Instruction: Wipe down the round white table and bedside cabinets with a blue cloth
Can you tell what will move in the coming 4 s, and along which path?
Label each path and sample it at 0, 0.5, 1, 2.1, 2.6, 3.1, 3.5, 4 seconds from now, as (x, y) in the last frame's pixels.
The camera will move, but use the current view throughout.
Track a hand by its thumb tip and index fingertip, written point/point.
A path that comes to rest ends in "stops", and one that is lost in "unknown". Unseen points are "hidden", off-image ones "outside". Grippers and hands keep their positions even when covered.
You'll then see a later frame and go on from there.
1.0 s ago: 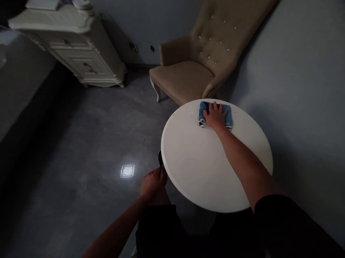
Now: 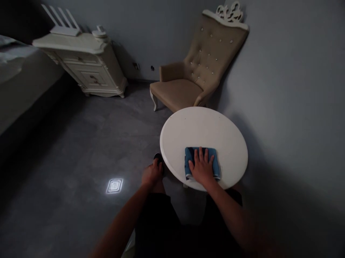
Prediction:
folded blue cloth: (202, 163) (197, 164) (197, 113) (194, 173) (194, 117) (191, 117) (185, 168) (186, 131)
left hand: (161, 163)/(158, 161) (160, 164)/(157, 162) (157, 161)/(155, 160) (159, 164)/(157, 163) (157, 162)/(157, 163) (156, 161)/(156, 163) (157, 165)/(156, 168) (155, 164)/(155, 167)
right hand: (190, 160)/(195, 149) (182, 165)/(185, 151) (187, 109)/(191, 105) (179, 178)/(179, 163) (183, 114)/(187, 108) (180, 114)/(185, 109) (169, 170)/(172, 156) (174, 128)/(178, 120)

